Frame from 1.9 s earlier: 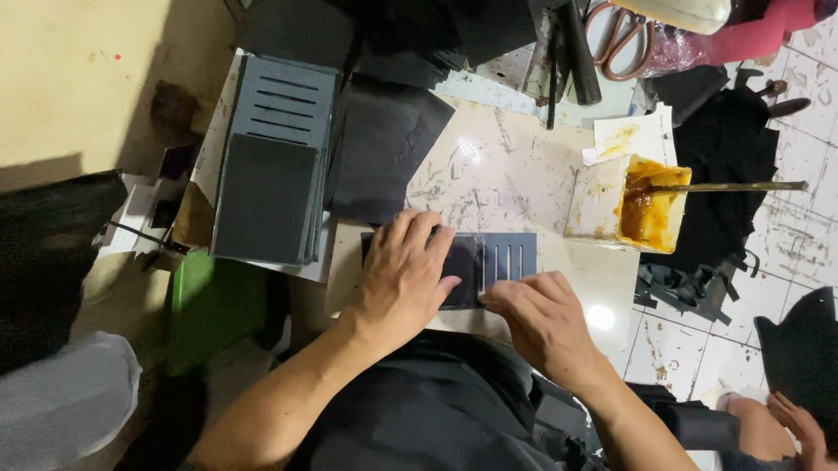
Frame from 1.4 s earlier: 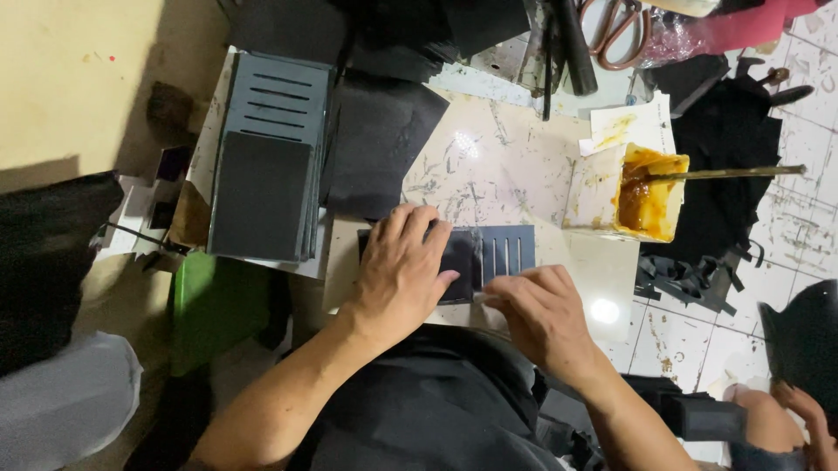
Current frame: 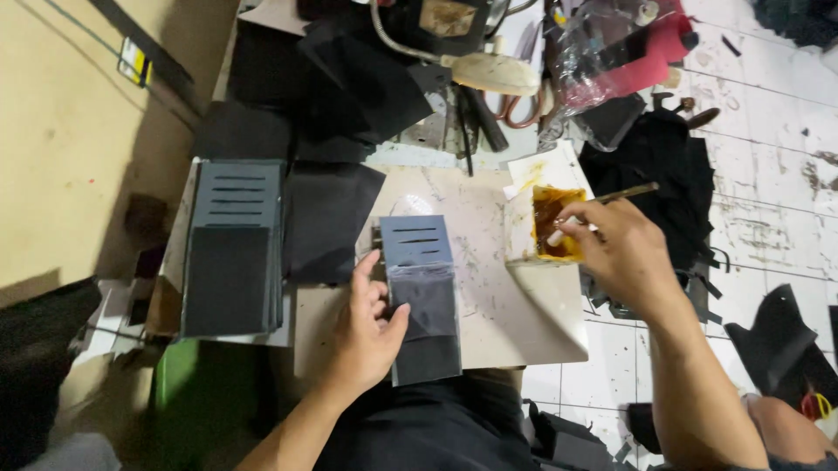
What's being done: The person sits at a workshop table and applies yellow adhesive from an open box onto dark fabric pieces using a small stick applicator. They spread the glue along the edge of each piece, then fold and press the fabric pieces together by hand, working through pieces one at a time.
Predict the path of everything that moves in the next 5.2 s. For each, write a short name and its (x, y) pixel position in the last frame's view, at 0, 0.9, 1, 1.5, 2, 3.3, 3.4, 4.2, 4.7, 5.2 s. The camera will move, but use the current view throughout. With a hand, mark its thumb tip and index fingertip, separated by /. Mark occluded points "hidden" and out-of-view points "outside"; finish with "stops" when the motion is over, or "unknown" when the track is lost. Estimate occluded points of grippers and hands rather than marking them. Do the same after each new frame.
small white glue applicator stick: (562, 233) (454, 267) (453, 269) (471, 321) (453, 308) (576, 222) (564, 219) (562, 302) (399, 270) (392, 311)
left hand: (405, 314)/(376, 255) (452, 388)/(442, 330) (451, 389)/(443, 333) (444, 384)/(445, 337) (443, 377)/(443, 333) (449, 384)/(448, 339) (449, 387)/(449, 341) (434, 385)/(446, 352) stops
right hand: (568, 232)/(566, 218) (465, 275)/(456, 255) (462, 273)/(457, 258) (483, 331)/(473, 315) (464, 319)/(455, 304) (585, 225)/(583, 216) (568, 219)/(562, 210) (586, 303)/(580, 289) (413, 272)/(403, 261) (412, 321)/(399, 305)

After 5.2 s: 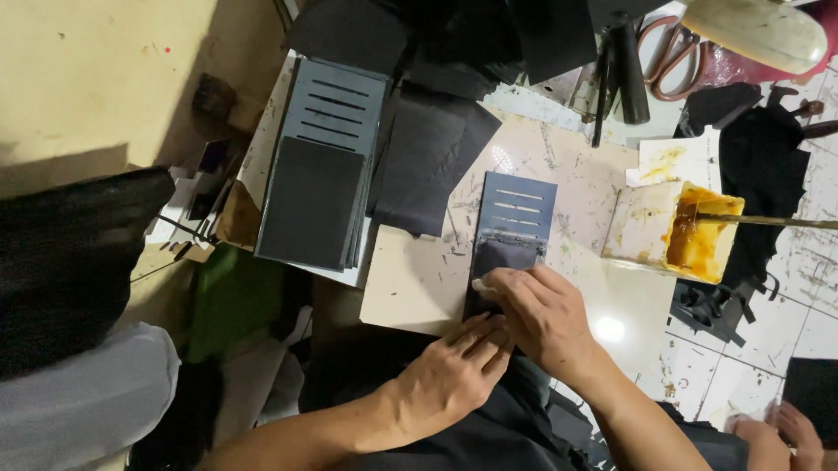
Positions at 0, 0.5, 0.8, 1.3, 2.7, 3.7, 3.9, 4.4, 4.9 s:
blue-gray slotted wallet panel: (508, 262) (515, 264) (501, 265) (495, 265) (504, 267) (495, 292) stops
small white glue applicator stick: (484, 285) (727, 255) (722, 239) (732, 278) (558, 246) (591, 150) stops
black rectangular fabric piece: (422, 164) (422, 164) (422, 164) (422, 164) (422, 164) (420, 162) (495, 257) (495, 361) (495, 337)
left hand: (490, 366)/(509, 335) (505, 366)/(521, 340) (499, 365)/(511, 341) (495, 366)/(509, 343) (495, 371)/(509, 339) (422, 207)/(417, 183) (478, 313)/(493, 291) (478, 334)/(471, 336) (473, 292)/(456, 305)
right hand: (492, 297)/(486, 278) (749, 261)/(758, 248) (719, 240)/(714, 234) (736, 276)/(732, 260) (568, 265)/(566, 249) (540, 282)/(545, 245) (543, 285)/(519, 237) (517, 335)/(539, 297) (527, 299)/(563, 268)

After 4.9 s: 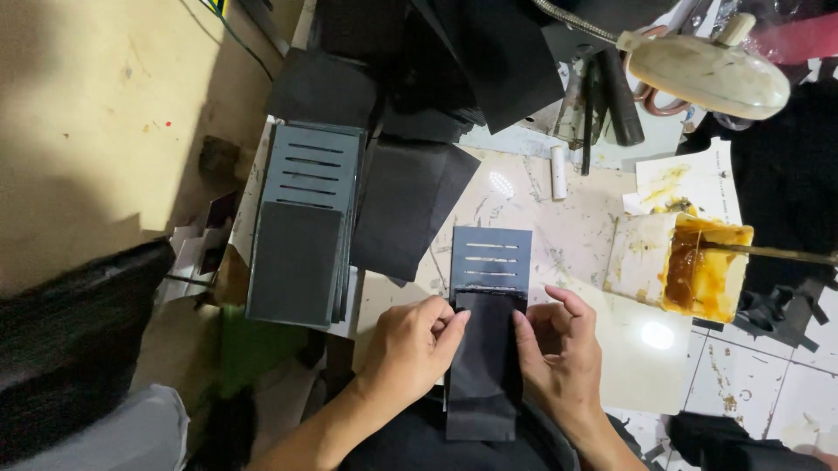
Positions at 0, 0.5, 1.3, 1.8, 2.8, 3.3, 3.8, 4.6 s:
left hand: (460, 319)/(443, 334) (462, 311)/(444, 329) (464, 312)/(445, 329) (463, 313)/(441, 328) (477, 323)/(479, 282) (453, 325)/(453, 292) (445, 295)/(470, 271) (481, 451)/(463, 458)
right hand: (519, 320)/(553, 286) (519, 315)/(554, 282) (519, 314)/(563, 282) (518, 315)/(563, 281) (510, 292)/(562, 243) (521, 292)/(568, 235) (454, 313)/(497, 260) (451, 281)/(471, 211)

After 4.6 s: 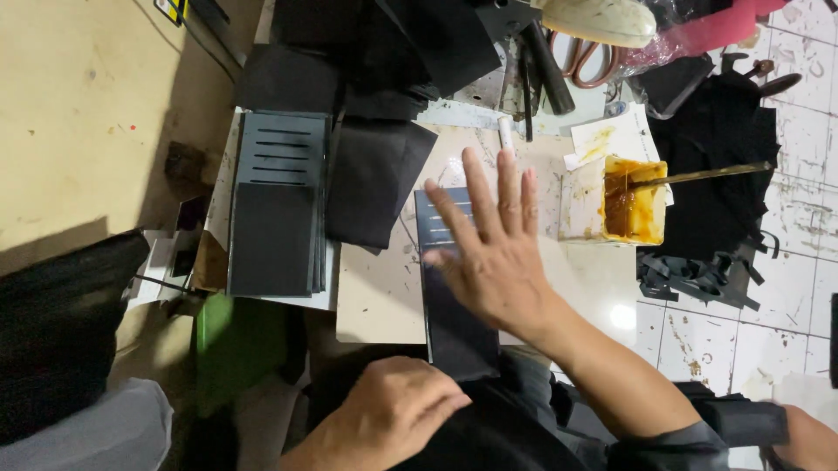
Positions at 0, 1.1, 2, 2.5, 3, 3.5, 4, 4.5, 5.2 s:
blue-gray slotted wallet panel: (457, 275) (460, 276) (454, 280) (462, 273) (447, 286) (447, 288) (430, 287) stops
small white glue applicator stick: (505, 136) (505, 136) (505, 136) (515, 153) (657, 202) (639, 208) outside (635, 198) outside
black rectangular fabric piece: (462, 321) (467, 316) (458, 314) (464, 312) (422, 306) (417, 304) (397, 291) stops
left hand: (462, 397)/(446, 402) (448, 300)/(440, 270) (426, 284)/(384, 229) (463, 265)/(421, 219) (455, 281)/(457, 227) (457, 290)/(442, 251) (429, 264)/(438, 249) (449, 295)/(435, 246) (442, 278)/(441, 251)
right hand: (421, 247)/(432, 179) (444, 246)/(480, 173) (491, 247)/(493, 196) (510, 187)/(511, 163) (654, 203)/(657, 185) (636, 203)/(631, 194) outside (634, 194)/(632, 181) outside

